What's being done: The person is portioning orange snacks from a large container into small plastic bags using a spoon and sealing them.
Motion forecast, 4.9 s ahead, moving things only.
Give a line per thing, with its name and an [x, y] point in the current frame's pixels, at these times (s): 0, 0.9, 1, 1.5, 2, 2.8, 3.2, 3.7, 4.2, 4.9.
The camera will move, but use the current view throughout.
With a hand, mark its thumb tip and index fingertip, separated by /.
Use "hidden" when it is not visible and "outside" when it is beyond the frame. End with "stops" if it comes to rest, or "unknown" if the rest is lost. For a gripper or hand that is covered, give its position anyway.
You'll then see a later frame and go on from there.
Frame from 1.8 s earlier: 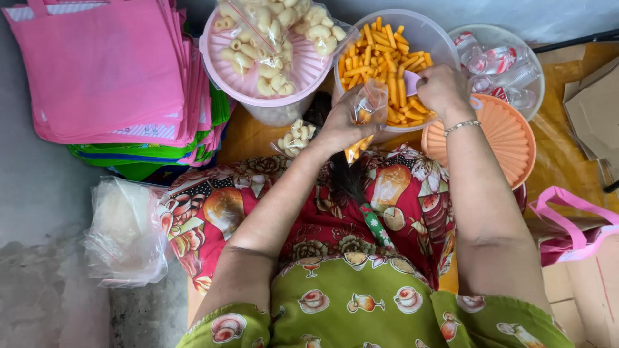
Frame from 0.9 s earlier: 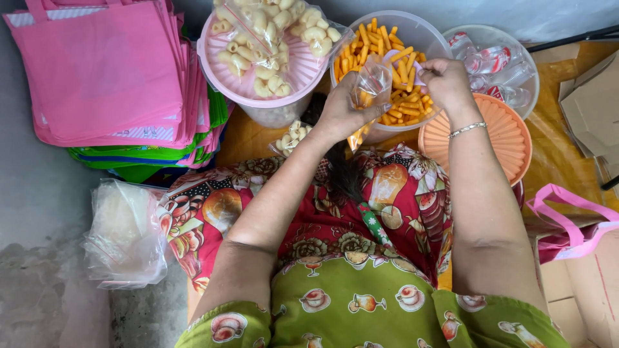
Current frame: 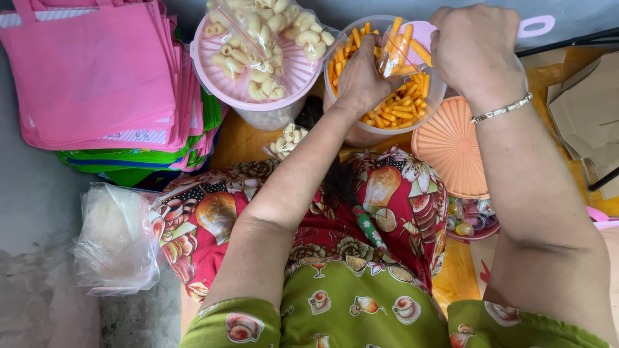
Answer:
purple plastic spoon: [437, 37] [405, 99] [381, 108] stops
small zip bag of orange snacks: [395, 60] [373, 69] [373, 72] [371, 108] [370, 126] [375, 119] [389, 83] [373, 128] [360, 150] [359, 152]
left hand: [402, 78]/[381, 49] [392, 80]/[359, 57] [387, 85]/[355, 64] [375, 125]/[363, 84] [366, 164]/[371, 133] [356, 159]/[350, 100] [352, 139]/[341, 110] [373, 168]/[377, 121] [370, 182]/[376, 134] [366, 165]/[371, 138]
right hand: [436, 32]/[441, 34] [417, 85]/[420, 85] [424, 69]/[420, 67] [400, 91]/[401, 87] [401, 110]/[400, 104] [407, 103]/[413, 99] [414, 91]/[414, 93] [402, 129]/[403, 112] [366, 149]/[362, 134] [372, 138]/[368, 130]

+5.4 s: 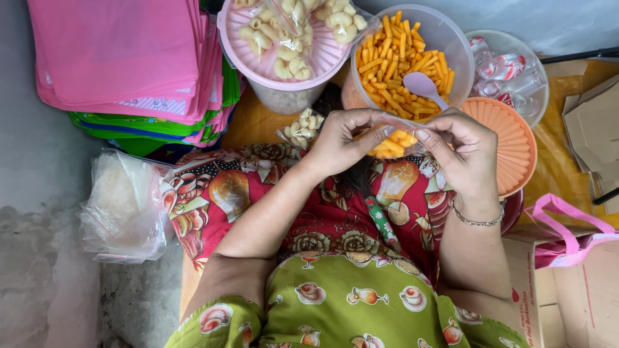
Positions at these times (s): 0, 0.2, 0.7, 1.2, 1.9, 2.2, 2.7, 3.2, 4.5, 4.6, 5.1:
small zip bag of orange snacks: [394, 138] [389, 142] [386, 146] [384, 145] [382, 144] [383, 139] [381, 143] [379, 145] [378, 144] [379, 143] [382, 162]
left hand: [399, 129]/[403, 120] [396, 129]/[399, 125] [397, 134]/[398, 130] [395, 133]/[396, 127] [390, 134]/[389, 129] [386, 130]/[386, 122] [387, 136]/[386, 132] [385, 133]/[383, 132] [373, 126]/[368, 129] [373, 124]/[368, 127] [387, 153]/[383, 151]
right hand: [420, 131]/[422, 129] [411, 133]/[417, 124] [403, 134]/[407, 132] [397, 131]/[400, 128] [394, 131]/[395, 132] [405, 127]/[407, 129] [392, 135]/[397, 135] [386, 137]/[390, 139] [398, 140]/[405, 147] [409, 141]/[415, 150] [407, 155]/[417, 164]

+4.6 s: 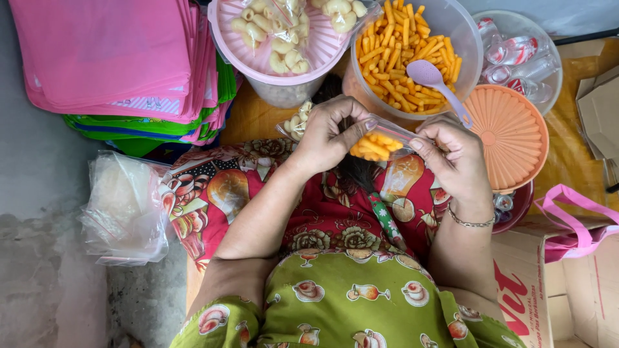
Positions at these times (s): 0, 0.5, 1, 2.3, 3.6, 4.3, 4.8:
small zip bag of orange snacks: [380, 142] [383, 162] [426, 147] [370, 125] [371, 32] [355, 26] [355, 26]
left hand: [373, 122]/[368, 125] [389, 151]/[385, 150] [343, 121]/[338, 124] [394, 148]/[389, 124] [312, 122]/[305, 116] [310, 130]/[285, 109] [290, 133]/[280, 117]
right hand: [412, 138]/[419, 148] [410, 153]/[421, 161] [471, 142]/[474, 140] [383, 157]/[385, 139] [364, 29]/[371, 18] [368, 64]/[373, 53] [378, 101]/[377, 95]

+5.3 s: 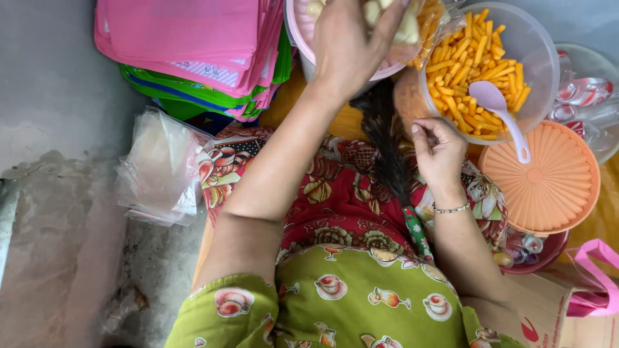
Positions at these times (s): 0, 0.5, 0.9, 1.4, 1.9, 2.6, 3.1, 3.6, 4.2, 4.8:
small bag of macaroni snacks: [389, 21] outside [378, 9] hidden hidden hidden hidden hidden hidden hidden
large empty clear zip bag: hidden hidden hidden hidden hidden hidden hidden [167, 157] [151, 163] [115, 159]
left hand: [401, 6]/[371, 1] outside/[379, 0] [388, 25]/[362, 3] [200, 115]/[195, 114] [165, 143]/[160, 144] [151, 188]/[126, 171] [151, 175]/[132, 164] [133, 164]/[137, 174] [117, 166]/[108, 159] [80, 168]/[72, 167]
right hand: [415, 125]/[414, 122] [405, 76]/[423, 41] [396, 80]/[407, 54] [385, 129]/[384, 121] [361, 145]/[359, 136] [366, 148]/[364, 140] [360, 161]/[357, 151] [360, 165]/[358, 155] stops

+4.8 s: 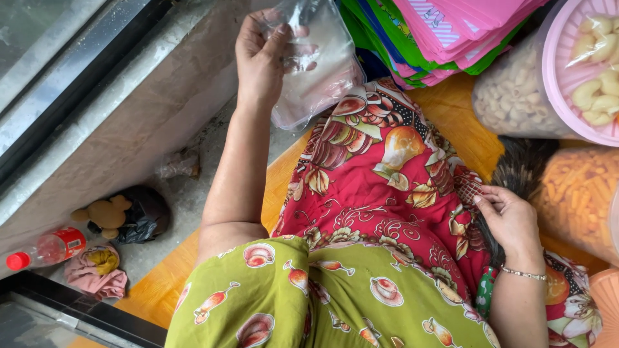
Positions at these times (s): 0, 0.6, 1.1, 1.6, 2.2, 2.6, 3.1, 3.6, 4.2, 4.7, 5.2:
large empty clear zip bag: [309, 41] [416, 85] [337, 62] [327, 65] hidden hidden hidden hidden hidden hidden hidden
medium empty clear zip bag: hidden hidden hidden hidden [313, 98] [478, 166] [498, 192] [433, 101] [320, 67] stops
left hand: [286, 26]/[279, 21] [380, 76]/[398, 63] [316, 38]/[317, 14] [322, 117]/[305, 121] [308, 114]/[306, 118] [429, 176]/[476, 128] [502, 180]/[502, 186] [419, 99]/[422, 100] [283, 65]/[269, 52] [258, 80]/[255, 76] [270, 81]/[263, 88]
right hand: [478, 200]/[479, 191] [479, 194]/[481, 183] [464, 185]/[465, 174] [462, 191]/[463, 179] [464, 192]/[464, 180] [540, 222]/[474, 172] [514, 209]/[509, 195] [548, 190]/[529, 185] [511, 188]/[503, 184] [492, 191]/[488, 184] [492, 192]/[488, 183]

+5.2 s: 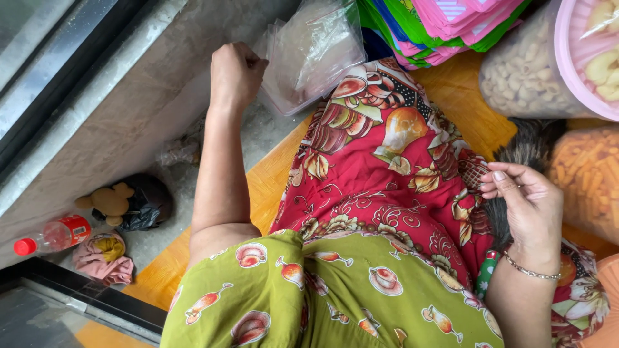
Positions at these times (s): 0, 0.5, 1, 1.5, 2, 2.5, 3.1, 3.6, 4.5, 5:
small empty clear zip bag: [267, 53] [476, 191] [580, 192] [607, 196] [568, 244] [547, 229] [504, 231] [486, 218] [479, 205] [479, 208]
left hand: [266, 63]/[258, 71] [493, 157]/[514, 140] [566, 190]/[586, 184] [611, 169]/[615, 163] [570, 256]/[617, 235] [581, 222]/[571, 225] [539, 224]/[523, 228] [517, 212]/[506, 215] [506, 199]/[499, 199] [507, 204]/[497, 204]
right hand: [496, 174]/[492, 166] [563, 230]/[509, 169] outside outside/[595, 236] [571, 241]/[575, 253] outside outside outside outside outside

